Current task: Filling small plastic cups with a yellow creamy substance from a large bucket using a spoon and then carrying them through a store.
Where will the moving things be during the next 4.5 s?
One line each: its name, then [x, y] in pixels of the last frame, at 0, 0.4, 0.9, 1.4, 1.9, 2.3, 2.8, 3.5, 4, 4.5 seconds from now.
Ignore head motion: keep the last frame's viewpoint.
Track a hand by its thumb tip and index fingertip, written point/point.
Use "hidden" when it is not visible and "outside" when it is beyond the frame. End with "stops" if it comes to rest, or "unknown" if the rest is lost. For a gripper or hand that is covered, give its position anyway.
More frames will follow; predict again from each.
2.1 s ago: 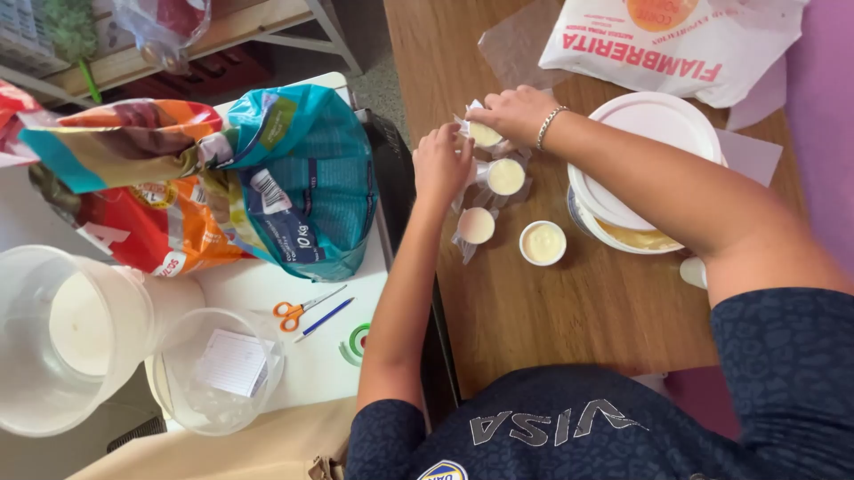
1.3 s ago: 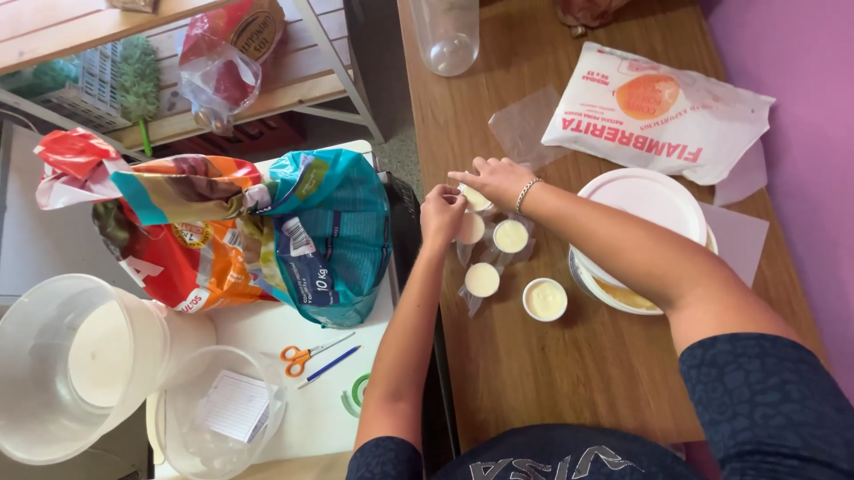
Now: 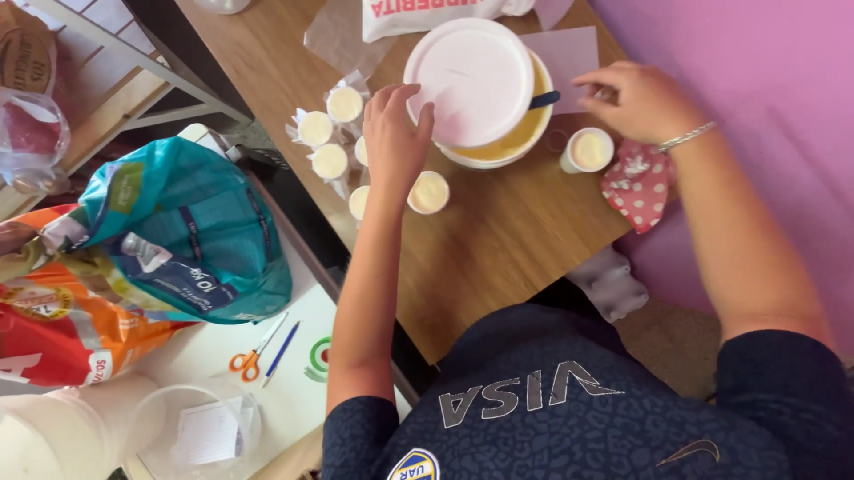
blue-handled metal spoon: [542, 100] [542, 100] [540, 103] [545, 99] [537, 120] [537, 124] [532, 136] [554, 119] [554, 125] [531, 132]
small open plastic cup of cream: [427, 192] [427, 192] [427, 192] [427, 192] [427, 192] [427, 192] [430, 196] [458, 220] [448, 208] [445, 226]
left hand: [427, 107]/[418, 89] [423, 79]/[413, 73] [413, 67]/[413, 61] [419, 69]/[402, 66] [464, 186]/[472, 190] [462, 230]/[430, 224] [452, 201]/[415, 189] [485, 225]/[445, 207] [475, 214]/[439, 195] [471, 232]/[438, 214]
right hand: [584, 102]/[575, 85] [568, 100]/[561, 82] [557, 102]/[553, 98] [570, 94]/[562, 85] [557, 115]/[551, 105] [562, 114]/[553, 111] [569, 115]/[557, 116] [605, 84]/[600, 91] [592, 99]/[586, 105] [557, 122]/[555, 116]

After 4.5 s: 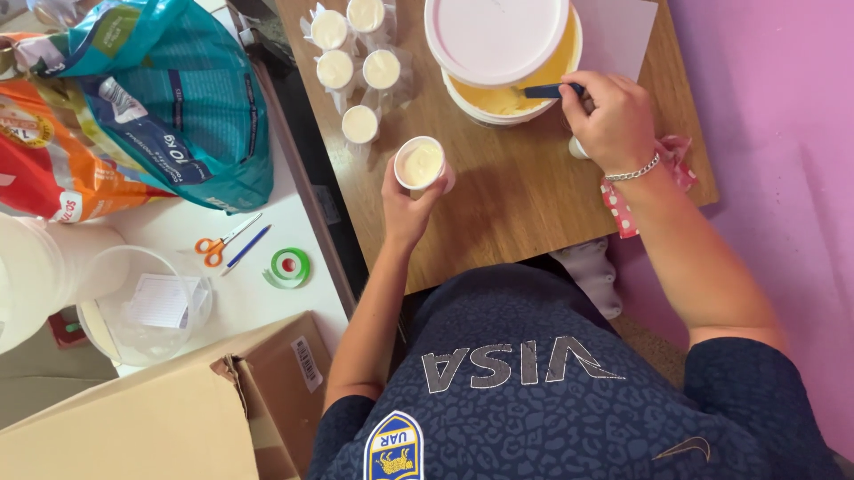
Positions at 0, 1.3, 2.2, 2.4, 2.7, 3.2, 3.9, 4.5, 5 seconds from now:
blue-handled metal spoon: [538, 92] [576, 77] [514, 176] [512, 178] [513, 176] [511, 174] [540, 192] [531, 191] [528, 188]
round white bucket lid: [496, 23] [496, 23] [496, 23] [496, 23] [496, 23] [496, 23] [496, 23] [505, 17] outside
small open plastic cup of cream: [419, 163] [454, 165] [444, 160] [442, 159] [446, 160] [458, 173] [477, 178] stops
left hand: [443, 177]/[417, 149] [473, 184]/[444, 147] [468, 177]/[431, 140] [469, 175]/[431, 139] [469, 178]/[428, 143] [479, 187]/[443, 159] [401, 108]/[408, 67] [436, 29]/[443, 19] [426, 17]/[403, 17]
right hand: [565, 88]/[565, 81] [653, 56]/[640, 59] [600, 207]/[600, 190] [598, 210]/[598, 193] [605, 206]/[602, 188] [563, 187]/[568, 174] [598, 208]/[594, 203] [585, 206]/[583, 201] [579, 205]/[579, 199]

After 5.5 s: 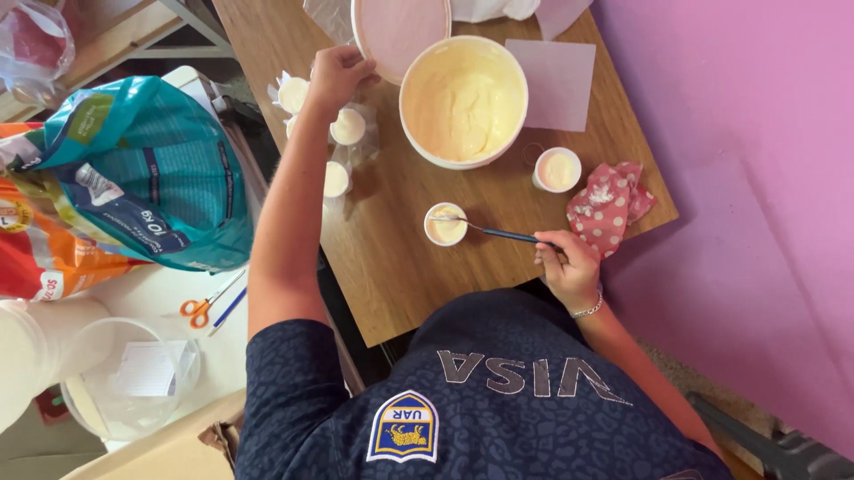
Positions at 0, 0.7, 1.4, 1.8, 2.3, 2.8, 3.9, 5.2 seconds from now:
blue-handled metal spoon: [491, 231] [495, 224] [522, 205] [491, 99] [465, 102] [467, 118] [474, 202] [485, 207]
round white bucket lid: [399, 27] hidden hidden [376, 85] stops
small open plastic cup of cream: [446, 224] [446, 224] [447, 224] [446, 227] [443, 230] [445, 228] [408, 215] [386, 231]
left hand: [374, 60]/[378, 66] [370, 109]/[369, 98] [436, 248]/[425, 210] [466, 243]/[440, 210] [461, 246]/[440, 215] [460, 244]/[441, 214] [433, 224]/[396, 195] [421, 241]/[383, 209]
right hand: [542, 243]/[540, 236] [547, 235]/[545, 229] [592, 211]/[586, 204] [529, 95]/[526, 88] [488, 97]/[484, 91] [505, 95]/[500, 99] [532, 196]/[537, 187] [558, 196]/[550, 196]

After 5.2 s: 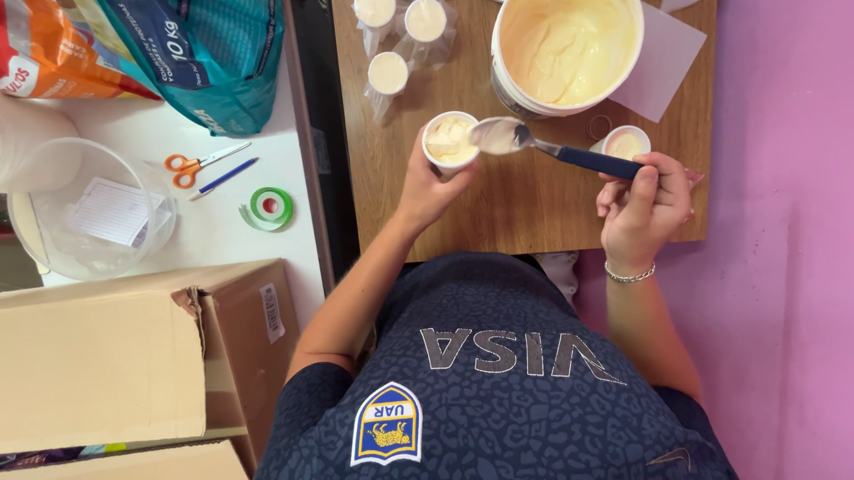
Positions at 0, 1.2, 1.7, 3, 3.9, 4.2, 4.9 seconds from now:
blue-handled metal spoon: [563, 153] [549, 156] [603, 102] [584, 66] [602, 67] [567, 118] [559, 162]
small open plastic cup of cream: [451, 141] [464, 159] [453, 153] [472, 149] [476, 146] [483, 126] [485, 120]
left hand: [478, 168]/[449, 119] [484, 181]/[455, 124] [468, 178]/[437, 131] [478, 168]/[468, 131] [491, 161]/[475, 127] [504, 144]/[477, 103] [512, 139]/[480, 95]
right hand: [651, 165]/[638, 163] [622, 163]/[610, 155] [679, 133]/[673, 123] [640, 61]/[634, 62] [675, 77]/[660, 76] [641, 133]/[637, 121] [630, 213]/[629, 204]

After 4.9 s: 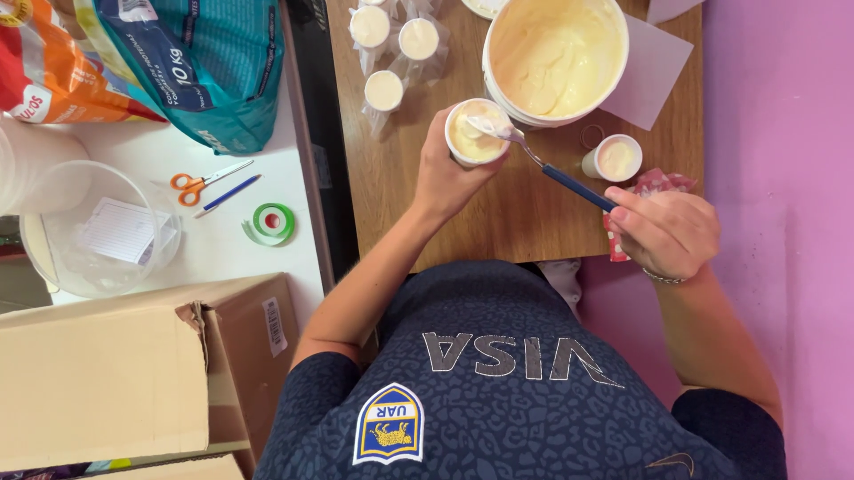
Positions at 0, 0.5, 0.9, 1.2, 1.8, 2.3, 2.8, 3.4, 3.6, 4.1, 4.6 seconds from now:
blue-handled metal spoon: [550, 171] [561, 165] [561, 157] [539, 167] [520, 187] [515, 181] [509, 180] [514, 174] [508, 172] [510, 174] [503, 165]
small open plastic cup of cream: [478, 132] [473, 135] [464, 151] [465, 162] [467, 165] [468, 165] [468, 165] [468, 163] [468, 162] [464, 157] [464, 156]
left hand: [504, 150]/[472, 109] [499, 151]/[471, 112] [498, 173]/[457, 127] [483, 179]/[464, 139] [490, 182]/[452, 152] [489, 177]/[450, 160] [489, 178]/[452, 158] [477, 185]/[446, 147] [486, 185]/[452, 151] [466, 182]/[445, 135] [480, 178]/[448, 139]
right hand: [620, 217]/[619, 210] [646, 215]/[637, 189] [651, 163]/[639, 162] [597, 183]/[583, 167] [546, 201]/[545, 189] [540, 203]/[540, 188] [529, 199]/[529, 187] [539, 187]/[538, 176] [532, 187]/[532, 177] [536, 186]/[536, 174] [525, 179]/[525, 167]

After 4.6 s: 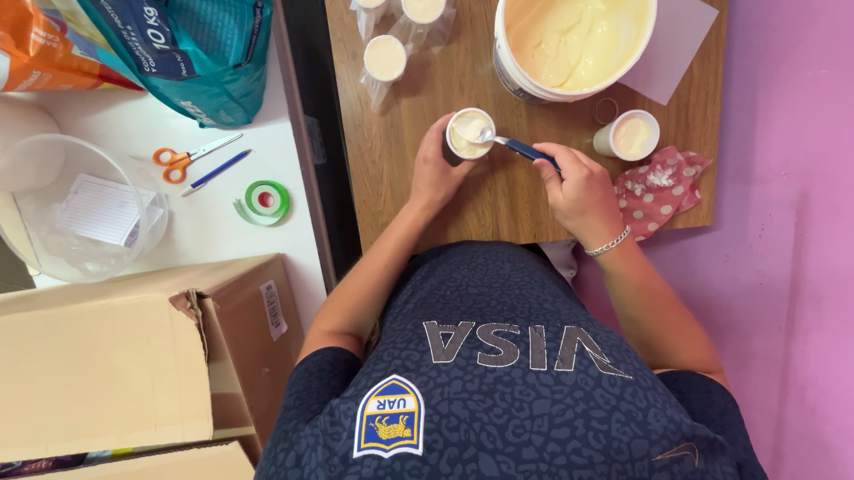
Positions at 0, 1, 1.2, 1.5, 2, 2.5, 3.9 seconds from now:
blue-handled metal spoon: [514, 145] [510, 152] [519, 141] [510, 141] [517, 142] [510, 150] [615, 57]
left hand: [486, 157]/[453, 114] [471, 159]/[453, 119] [466, 163]/[452, 114] [482, 158]/[447, 115] [473, 167]/[442, 104] [475, 164]/[458, 116] [474, 153]/[447, 104]
right hand: [537, 160]/[536, 147] [537, 164]/[535, 151] [546, 157]/[545, 143] [533, 155]/[532, 143] [546, 156]/[545, 141] [537, 161]/[535, 147] [653, 92]/[650, 71]

